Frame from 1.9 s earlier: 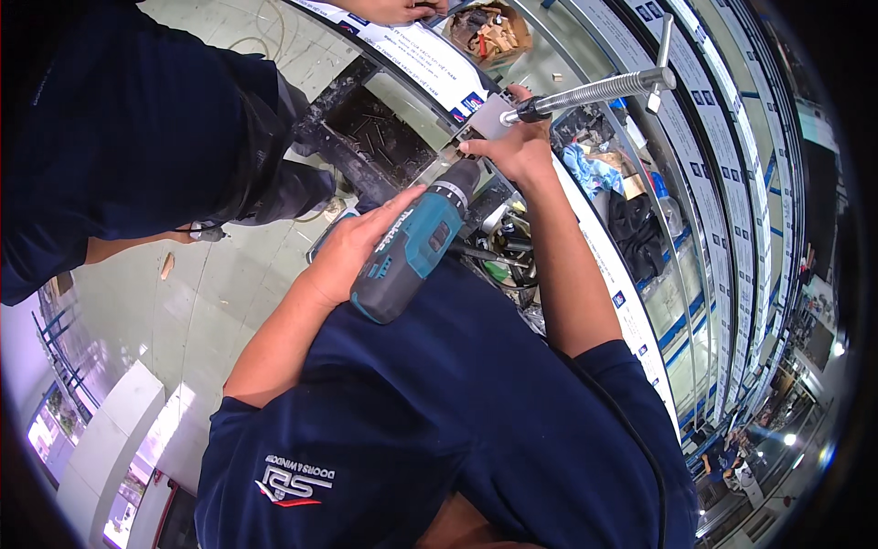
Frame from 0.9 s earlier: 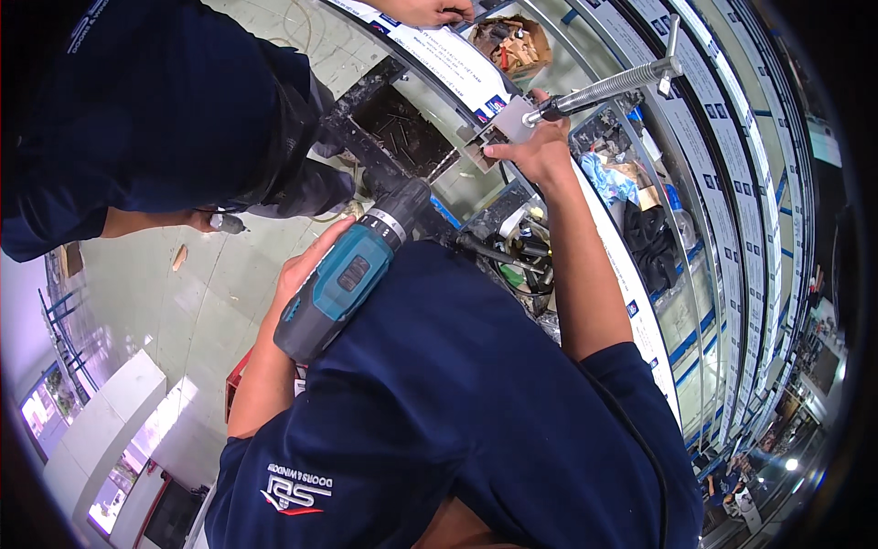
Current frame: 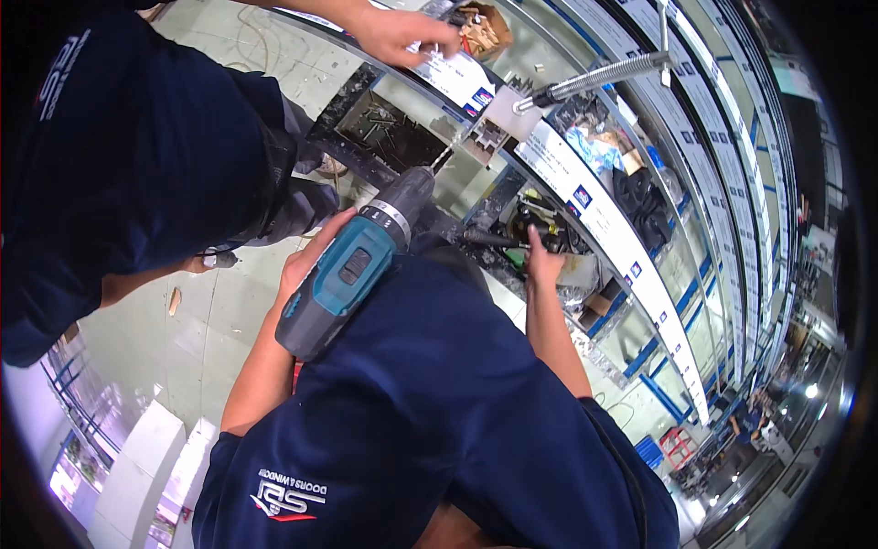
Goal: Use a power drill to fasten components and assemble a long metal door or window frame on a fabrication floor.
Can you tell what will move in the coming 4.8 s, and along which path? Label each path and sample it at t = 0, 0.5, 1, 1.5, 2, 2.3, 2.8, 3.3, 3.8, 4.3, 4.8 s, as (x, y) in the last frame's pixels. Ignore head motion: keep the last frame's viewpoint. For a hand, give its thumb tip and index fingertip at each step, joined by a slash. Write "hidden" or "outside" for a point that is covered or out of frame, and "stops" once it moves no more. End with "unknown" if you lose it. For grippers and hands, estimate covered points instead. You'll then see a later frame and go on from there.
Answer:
teal and black cordless drill: (354, 268) (342, 259) (326, 273) (327, 278) (342, 281) (350, 278) (370, 260) (373, 259) (398, 230) (415, 212) (420, 204)
dark-handled hammer: (505, 242) (528, 254) (558, 257) (525, 194) (519, 178) (545, 199) (551, 234) (550, 249) stops
left hand: (352, 271)/(347, 206) (352, 268)/(348, 203) (340, 272)/(328, 220) (337, 274)/(316, 226) (351, 278)/(327, 227) (354, 277)/(336, 224) (375, 263)/(372, 206) (374, 260)/(375, 200) (403, 245)/(402, 177) (423, 233)/(420, 158) (428, 221)/(426, 152)
right hand: (533, 229)/(540, 243) (533, 237)/(533, 236) (549, 260)/(542, 253) (529, 204)/(525, 194) (526, 188)/(527, 175) (544, 218)/(544, 204) (547, 230)/(563, 216) (476, 142)/(532, 96) (480, 142)/(529, 99) (476, 139)/(523, 96) (472, 141)/(523, 102)

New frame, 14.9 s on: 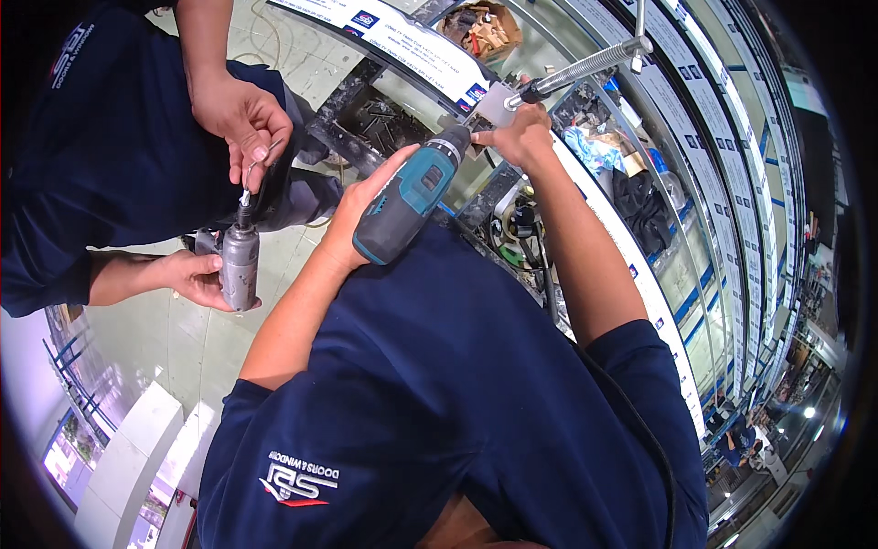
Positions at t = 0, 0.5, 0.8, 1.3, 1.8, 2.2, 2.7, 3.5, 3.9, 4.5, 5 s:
left hand: (410, 216)/(418, 145) (410, 217)/(417, 146) (410, 218)/(418, 146) (415, 215)/(419, 145) (411, 218)/(417, 145) (420, 210)/(418, 146) (419, 213)/(418, 148) (417, 213)/(419, 145) (411, 218)/(418, 146) (427, 208)/(429, 142) (416, 206)/(419, 140)

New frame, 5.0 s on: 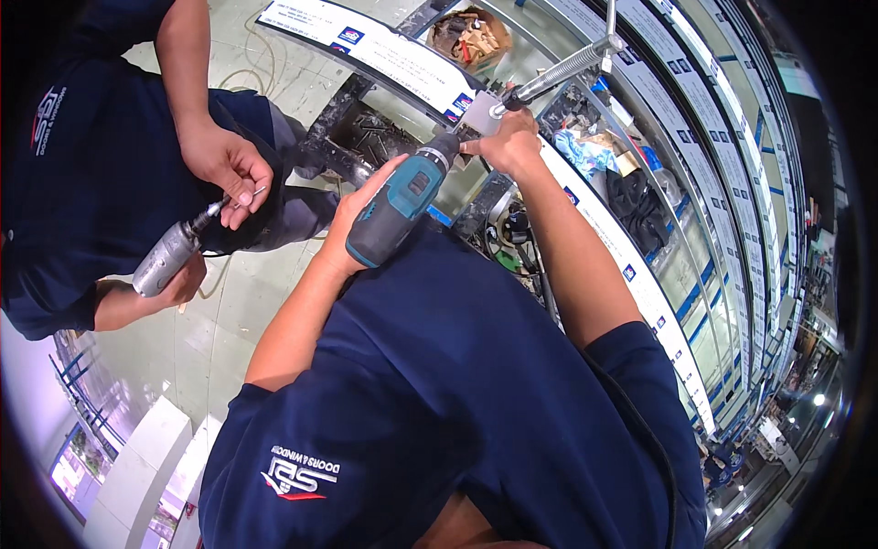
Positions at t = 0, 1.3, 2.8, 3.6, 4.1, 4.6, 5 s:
teal and black cordless drill: (401, 200) (341, 265) (382, 357) (380, 351) stops
left hand: (408, 220)/(408, 154) (344, 260)/(346, 209) (389, 366)/(372, 338) (391, 361)/(370, 329) stops
right hand: (459, 150)/(509, 111) (465, 147)/(511, 109) (452, 138)/(509, 82) stops

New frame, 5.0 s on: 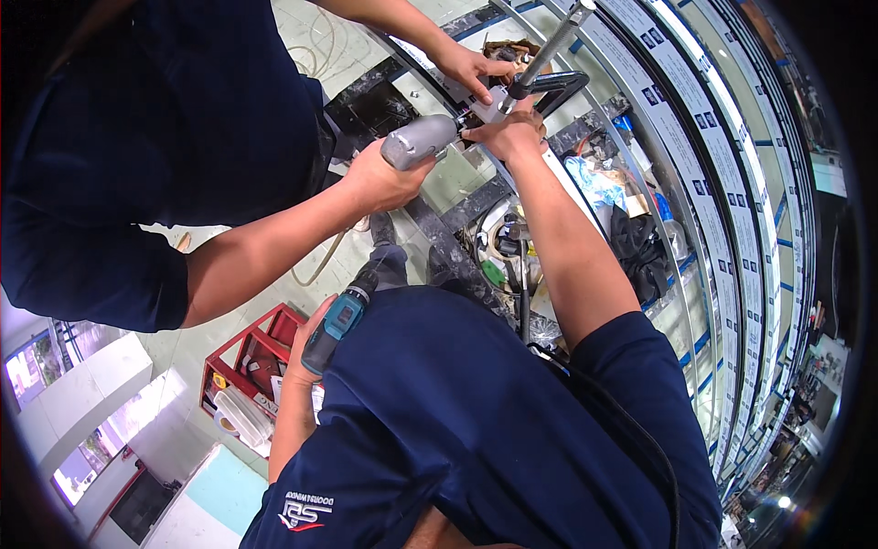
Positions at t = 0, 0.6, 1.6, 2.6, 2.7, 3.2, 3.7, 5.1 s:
teal and black cordless drill: (340, 318) (340, 318) (337, 315) (455, 269) (475, 294) (479, 326) (434, 274) (431, 210)
left hand: (346, 334)/(337, 297) (344, 331)/(337, 295) (340, 329)/(334, 290) (427, 281)/(483, 241) (445, 290)/(502, 263) (461, 235)/(501, 192) (416, 274)/(470, 247) (411, 224)/(427, 153)
right hand: (469, 134)/(527, 96) (470, 135)/(528, 94) (465, 132)/(530, 96) (523, 242)/(479, 238) (526, 259)/(492, 252) (526, 329)/(503, 318) (492, 256)/(469, 251) (480, 153)/(451, 162)

